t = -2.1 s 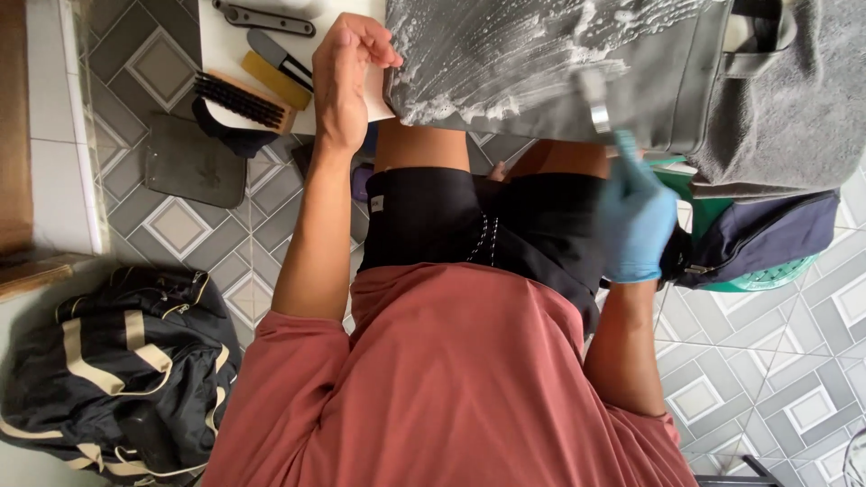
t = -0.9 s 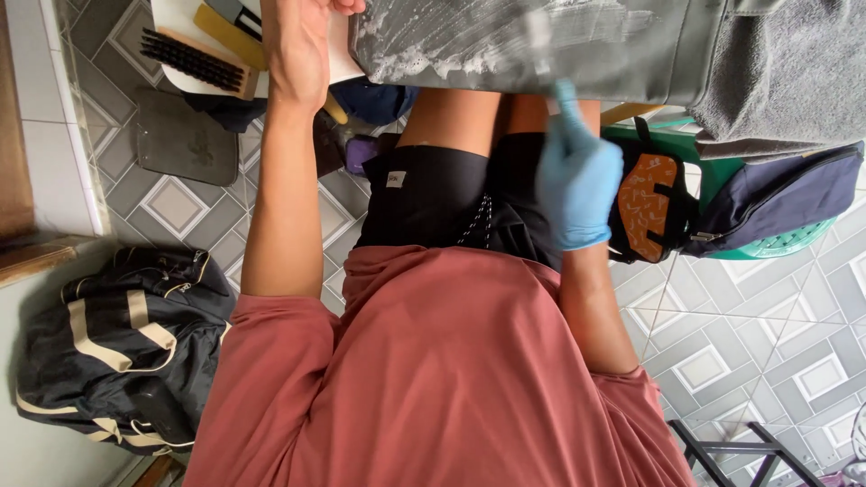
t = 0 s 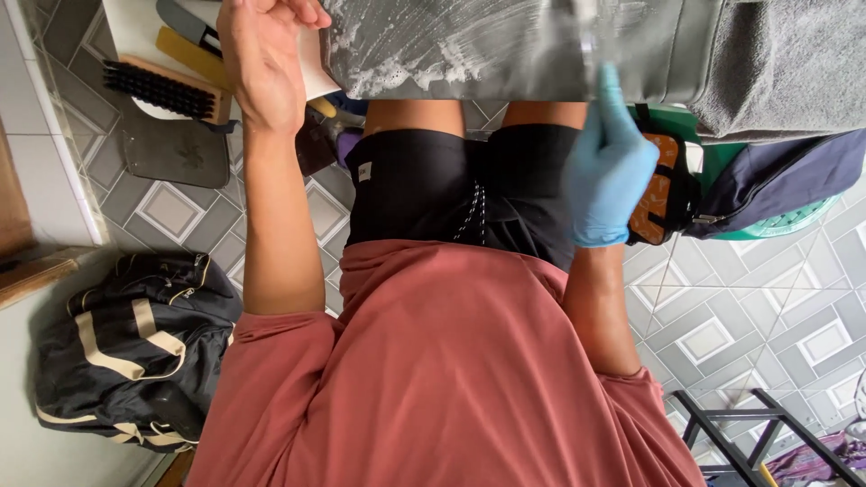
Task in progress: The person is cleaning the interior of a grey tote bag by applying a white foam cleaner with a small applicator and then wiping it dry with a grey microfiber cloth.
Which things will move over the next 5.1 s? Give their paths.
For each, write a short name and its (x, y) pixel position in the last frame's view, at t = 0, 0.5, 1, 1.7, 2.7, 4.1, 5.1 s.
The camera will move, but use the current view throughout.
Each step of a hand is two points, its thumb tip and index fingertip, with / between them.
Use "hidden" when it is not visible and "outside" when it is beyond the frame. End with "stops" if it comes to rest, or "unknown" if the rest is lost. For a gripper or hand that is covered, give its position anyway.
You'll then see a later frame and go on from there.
small toothbrush applicator: (590, 47) (505, 81) (505, 64) (523, 104) (626, 125) hidden (645, 50)
left hand: (240, 2)/(295, 11) outside outside outside outside outside outside
right hand: (599, 107)/(609, 67) (514, 144)/(520, 104) (532, 121)/(530, 82) (534, 159)/(543, 113) (619, 173)/(633, 135) outside (644, 111)/(657, 71)

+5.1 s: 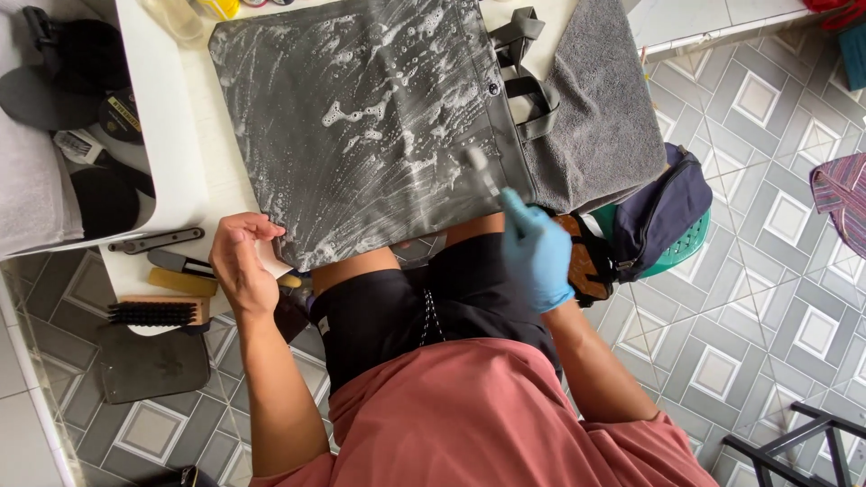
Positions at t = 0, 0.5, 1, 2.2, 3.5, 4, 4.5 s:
small toothbrush applicator: (489, 184) (485, 177) (458, 177) (520, 113) (522, 110) (531, 157) (539, 160)
right hand: (508, 217)/(502, 193) (508, 209)/(500, 186) (477, 214)/(470, 190) (534, 139)/(522, 128) (563, 118)/(535, 107) (569, 168)/(548, 157) (576, 173)/(562, 162)

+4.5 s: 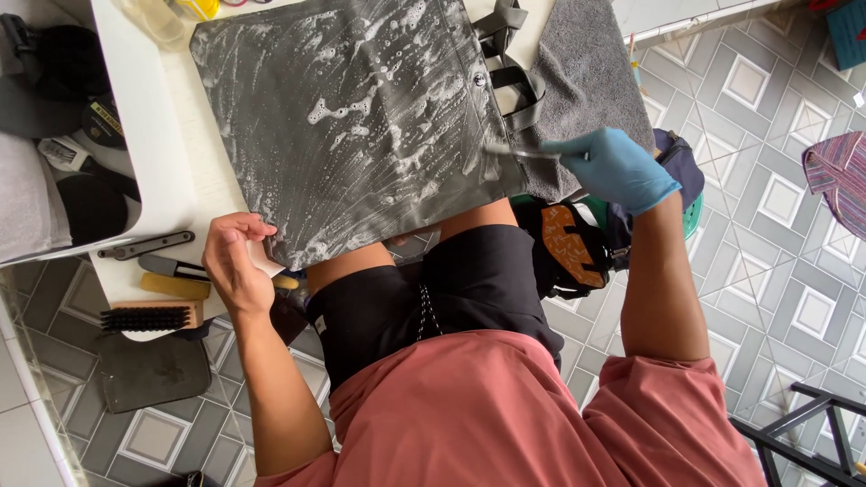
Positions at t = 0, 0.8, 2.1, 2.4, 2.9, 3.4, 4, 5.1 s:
small toothbrush applicator: (525, 152) (540, 142) (448, 231) (453, 234) (513, 212) (524, 213) (471, 204) (407, 215)
right hand: (562, 163)/(548, 153) (579, 157)/(560, 143) (469, 267)/(457, 242) (468, 265)/(458, 242) (518, 258)/(522, 221) (527, 249)/(529, 218) (483, 244)/(476, 214) (432, 242)/(428, 234)

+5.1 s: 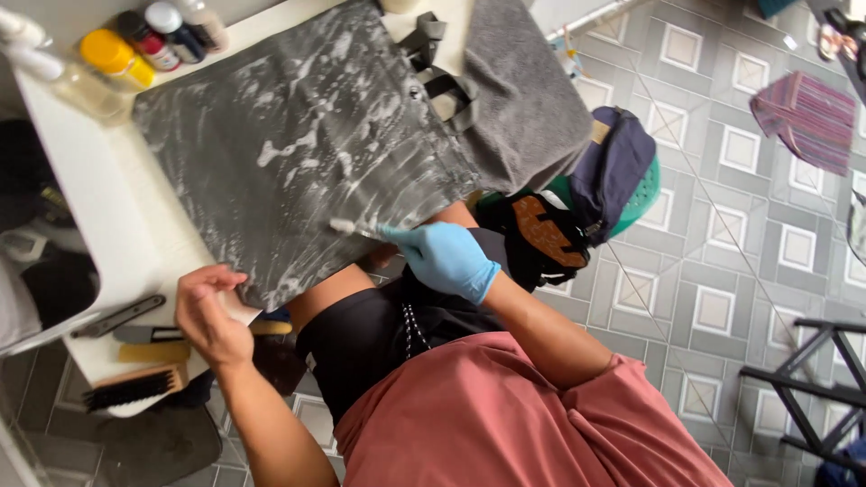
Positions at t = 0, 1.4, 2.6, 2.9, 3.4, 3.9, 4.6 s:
small toothbrush applicator: (368, 231) (393, 139) (288, 210) (262, 215) (216, 130) (210, 133) (281, 69)
left hand: (195, 284)/(226, 270) (199, 281)/(223, 271) (192, 286)/(228, 269) (191, 289)/(227, 274) (177, 292)/(221, 277) (191, 290)/(228, 273) (196, 287)/(231, 272)
right hand: (397, 252)/(392, 246) (439, 182)/(414, 141) (305, 220)/(275, 213) (279, 220)/(250, 215) (216, 133)/(182, 141) (196, 141)/(184, 137) (269, 107)/(251, 88)

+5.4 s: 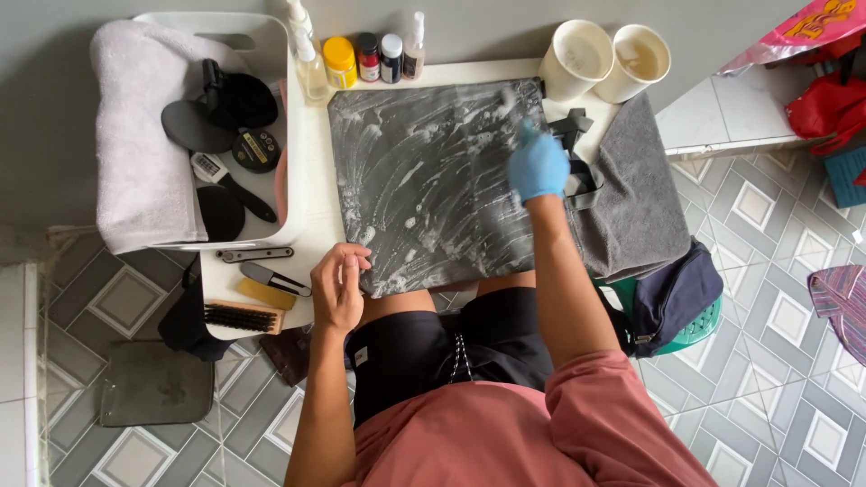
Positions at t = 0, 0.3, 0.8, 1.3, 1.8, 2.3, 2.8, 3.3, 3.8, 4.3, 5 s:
small toothbrush applicator: (517, 114) (532, 114) (409, 209) (370, 252) (642, 68) stops
grey microfiber cloth: (633, 196) (633, 196) (633, 196) (633, 196) (633, 196) (633, 196) (636, 186) (791, 235) (763, 246) (701, 272) (436, 178)
left hand: (349, 255)/(369, 257) (345, 253)/(367, 256) (332, 250)/(357, 258) (326, 250)/(349, 265) (341, 242)/(359, 262) (331, 245)/(352, 268) (328, 245)/(350, 266) (341, 241)/(359, 259) (552, 307)/(538, 257) (460, 283)/(487, 264) (477, 223)/(432, 188)
right hand: (519, 146)/(512, 136) (538, 140)/(534, 121) (440, 233)/(428, 222) (404, 258)/(381, 245) (663, 76)/(648, 69) (739, 176)/(755, 191) (719, 216)/(703, 225) (666, 216)/(664, 214) (687, 171)/(688, 162) (767, 187)/(758, 166) (521, 232)/(535, 190)

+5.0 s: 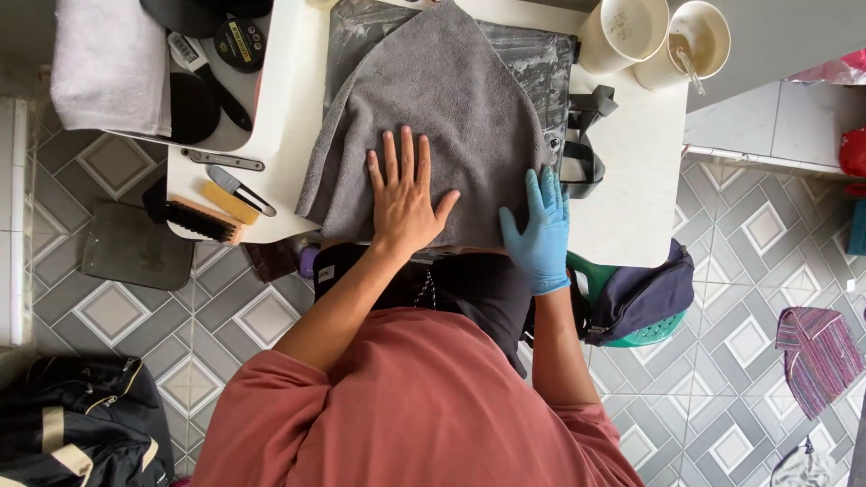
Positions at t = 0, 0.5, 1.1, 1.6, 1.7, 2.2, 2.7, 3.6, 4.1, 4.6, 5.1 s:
grey microfiber cloth: (433, 129) (413, 138) (378, 178) (489, 115) (468, 101) (445, 88) (413, 88) (371, 141) (431, 130) (369, 144) (437, 218)
left hand: (458, 190)/(423, 140) (433, 175)/(442, 156) (357, 224)/(338, 175) (362, 215)/(329, 173) (363, 220)/(316, 178) (371, 225)/(317, 183) (370, 225)/(317, 183) (377, 225)/(312, 184) (353, 233)/(315, 200) stops
right hand: (503, 209)/(529, 170) (455, 190)/(447, 176) (378, 222)/(369, 229) (529, 130)/(566, 152) (512, 127)/(545, 64) (434, 92)/(450, 34) (373, 69)/(383, 19) (359, 166)/(326, 148) (458, 112)/(463, 58) (367, 156)/(337, 116) (452, 212)/(443, 217)

